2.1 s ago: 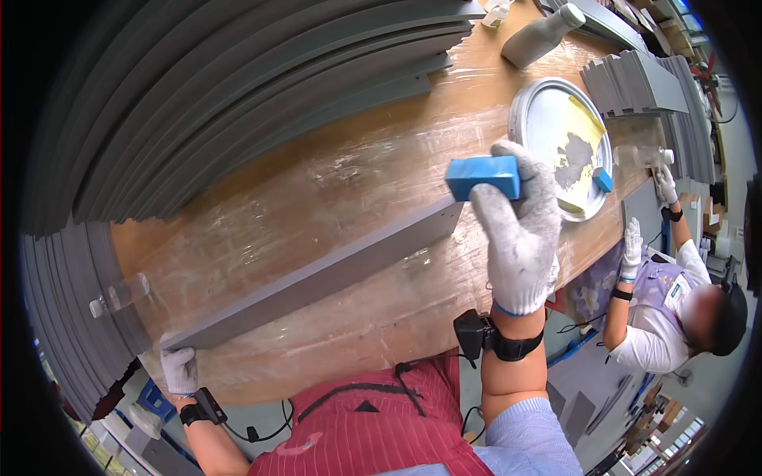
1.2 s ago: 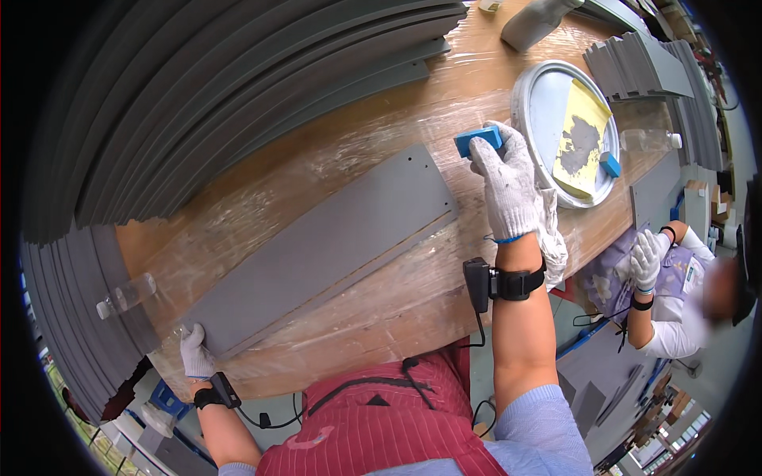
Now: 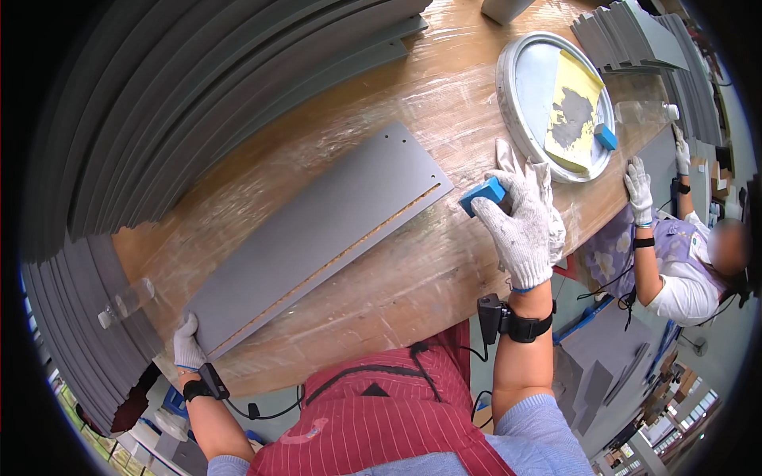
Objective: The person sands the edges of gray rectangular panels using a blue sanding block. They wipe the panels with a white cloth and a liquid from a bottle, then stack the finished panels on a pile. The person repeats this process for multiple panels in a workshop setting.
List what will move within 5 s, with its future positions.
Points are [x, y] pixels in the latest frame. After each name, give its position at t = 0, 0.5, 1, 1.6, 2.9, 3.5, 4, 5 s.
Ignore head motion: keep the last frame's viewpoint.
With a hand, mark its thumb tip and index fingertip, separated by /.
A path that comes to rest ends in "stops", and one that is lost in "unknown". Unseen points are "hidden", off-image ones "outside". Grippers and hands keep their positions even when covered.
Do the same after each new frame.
long gray grooved panel: [317, 236] [313, 229] [320, 230] [318, 232] [231, 315] [197, 355] [169, 392] [152, 420]
blue sanding block: [482, 195] [476, 194] [411, 239] [321, 303] [315, 324] [213, 432] [203, 469] outside
left hand: [191, 312]/[200, 306] [188, 310]/[198, 306] [191, 308]/[201, 307] [194, 307]/[203, 303] [175, 336]/[182, 316] [176, 356]/[180, 339] [147, 372]/[151, 356] [166, 425]/[122, 382]
right hand: [480, 199]/[493, 175] [470, 196]/[487, 184] [396, 247]/[423, 221] [321, 313]/[321, 292] [309, 330]/[319, 315] [226, 429]/[195, 429] [214, 451]/[181, 470] outside

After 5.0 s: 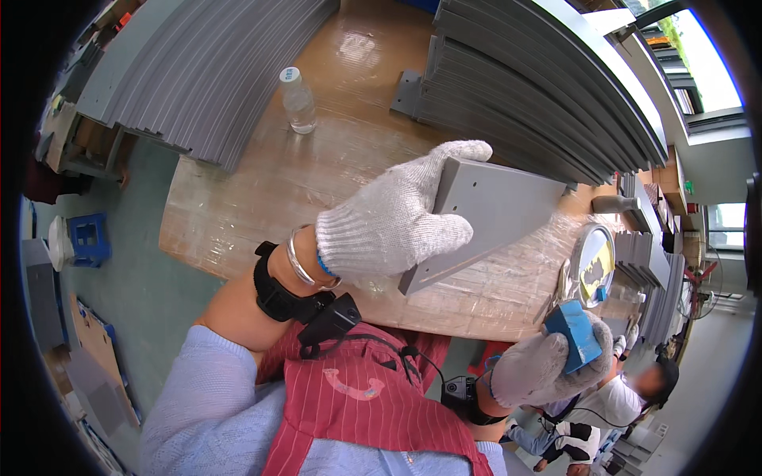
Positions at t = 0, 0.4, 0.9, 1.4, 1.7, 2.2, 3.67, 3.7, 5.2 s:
long gray grooved panel: [500, 214] [490, 218] [460, 188] [429, 219] [448, 194] [424, 230] [432, 234] [432, 234] [408, 240]
blue sanding block: [573, 336] [552, 272] [479, 250] [434, 151] [486, 83] [448, 151] [564, 234] [566, 237] [553, 263]
left hand: [464, 230]/[484, 161] [418, 244]/[449, 228] [429, 208]/[426, 154] [424, 208]/[424, 156] [383, 171]/[411, 159] [427, 212]/[429, 171] [333, 190]/[320, 149] [333, 189]/[318, 149] [316, 166]/[314, 179]
right hand: [558, 340]/[600, 332] [554, 286]/[562, 254] [460, 276]/[488, 226] [425, 176]/[432, 123] [476, 93]/[491, 68] [430, 165]/[458, 129] [557, 235]/[571, 231] [561, 237]/[574, 234] [552, 264]/[554, 262]

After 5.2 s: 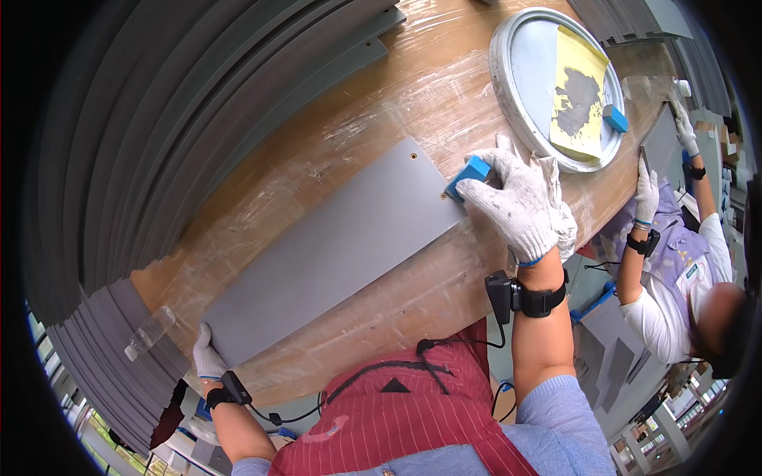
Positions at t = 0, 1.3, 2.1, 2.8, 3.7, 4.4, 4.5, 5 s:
long gray grooved panel: [331, 248] [334, 234] [327, 237] [309, 254] [223, 382] [268, 333] [292, 298] [339, 233]
blue sanding block: [468, 177] [475, 239] [415, 266] [287, 342] [235, 449] [250, 442] [307, 392] [575, 128]
left hand: [202, 322]/[216, 316] [200, 315]/[216, 312] [204, 313]/[217, 310] [205, 309]/[218, 303] [191, 379]/[193, 361] [186, 378]/[189, 356] [191, 367]/[195, 344] [215, 328]/[222, 318]
right hand: [464, 187]/[475, 167] [459, 240]/[489, 225] [403, 269]/[421, 255] [290, 346]/[282, 337] [249, 444]/[218, 446] [257, 436]/[232, 445] [307, 382]/[298, 389] [568, 125]/[585, 107]

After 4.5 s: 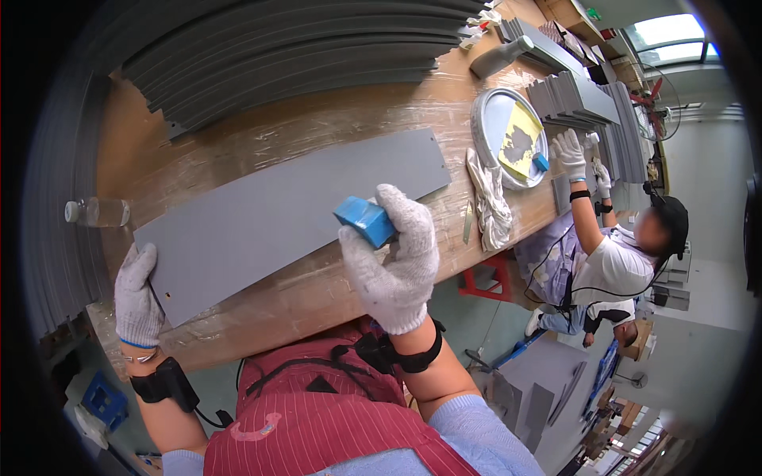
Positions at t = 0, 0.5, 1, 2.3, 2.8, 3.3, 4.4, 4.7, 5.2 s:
long gray grooved panel: [307, 205] [313, 212] [313, 223] [267, 229] [289, 225] [329, 210] [298, 219] [283, 229] [253, 226]
blue sanding block: [364, 221] [514, 163] stops
white cloth: [489, 202] [489, 202] [504, 194] [280, 204] [241, 320] [221, 257] [458, 188] [460, 159] [303, 167]
left hand: [148, 245]/[163, 227] [164, 253]/[172, 250] [163, 254]/[175, 256] [153, 259]/[198, 248] [180, 253]/[203, 245] [186, 261]/[192, 246] [136, 312]/[129, 286] [139, 325]/[129, 300] [100, 281]/[138, 255]
right hand: [348, 232]/[381, 191] [510, 161]/[522, 152] [517, 216]/[517, 196] [273, 207]/[281, 168] [232, 333]/[219, 325] [242, 265]/[232, 239] [471, 165]/[461, 160] [457, 159]/[453, 148] [276, 184]/[288, 160]

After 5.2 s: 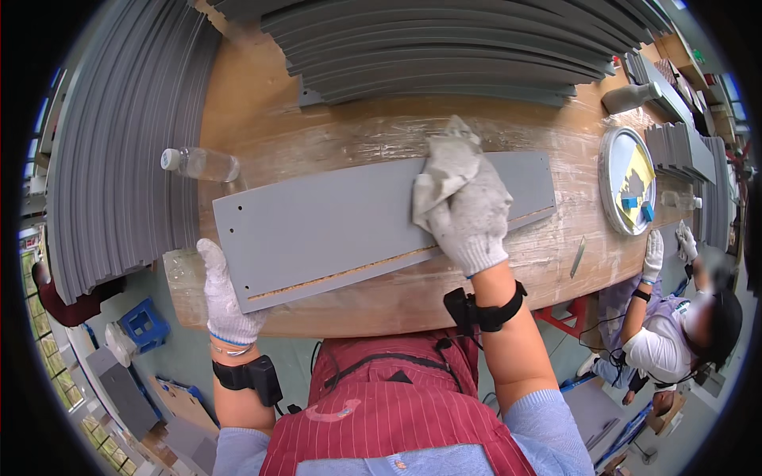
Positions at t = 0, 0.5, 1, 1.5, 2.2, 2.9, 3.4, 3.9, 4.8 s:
long gray grooved panel: [393, 218] [395, 215] [406, 215] [417, 210] [368, 194] [425, 205] [399, 198] [459, 188] [447, 181]
white cloth: [446, 167] [317, 313] [527, 249] [527, 249] [527, 249] [527, 249] [558, 247] [268, 202] [295, 163]
left hand: [199, 241]/[251, 221] [217, 246]/[255, 219] [237, 278]/[235, 230] [226, 281]/[225, 229] [247, 254]/[234, 200] [273, 277]/[274, 231] [279, 286]/[267, 223] [316, 304]/[293, 232] [282, 284]/[296, 233]
right hand: [430, 183]/[443, 160] [335, 336]/[320, 314] [577, 225]/[582, 219] [629, 200]/[638, 193] [473, 193]/[491, 164] [559, 159]/[561, 156] [561, 220]/[559, 212] [281, 260]/[233, 231] [302, 192]/[271, 157]

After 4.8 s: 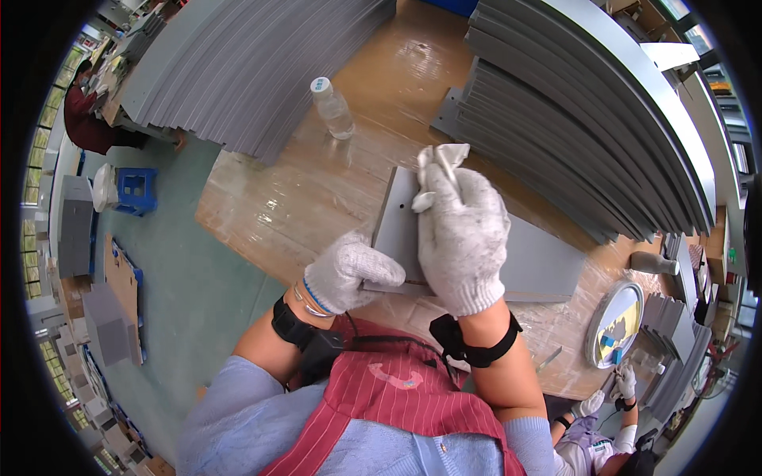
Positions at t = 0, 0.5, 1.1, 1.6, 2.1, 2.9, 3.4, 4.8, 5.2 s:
long gray grooved panel: [514, 256] [464, 246] [469, 250] [469, 249] [469, 249] [469, 249] [469, 249] [498, 256] [502, 266]
white cloth: [438, 176] [495, 251] [541, 288] [524, 275] [527, 276] [402, 216] [387, 202] [431, 200] [605, 260]
clear plastic bottle with white cap: [333, 109] [333, 109] [333, 109] [327, 105] [357, 264] [368, 119] [407, 135] stops
left hand: [386, 256]/[416, 226] [381, 272]/[384, 261] [382, 236]/[390, 208] [351, 122]/[330, 100] [358, 271]/[366, 268] [385, 147]/[380, 108] [405, 162]/[399, 117] [372, 264]/[363, 257] [356, 252]/[351, 247]
right hand: [441, 203]/[439, 165] [513, 229]/[524, 206] [555, 269]/[559, 260] [521, 274]/[548, 258] [525, 274]/[543, 258] [404, 226]/[403, 224] [388, 212]/[392, 200] [442, 216]/[444, 204] [602, 261]/[607, 257]

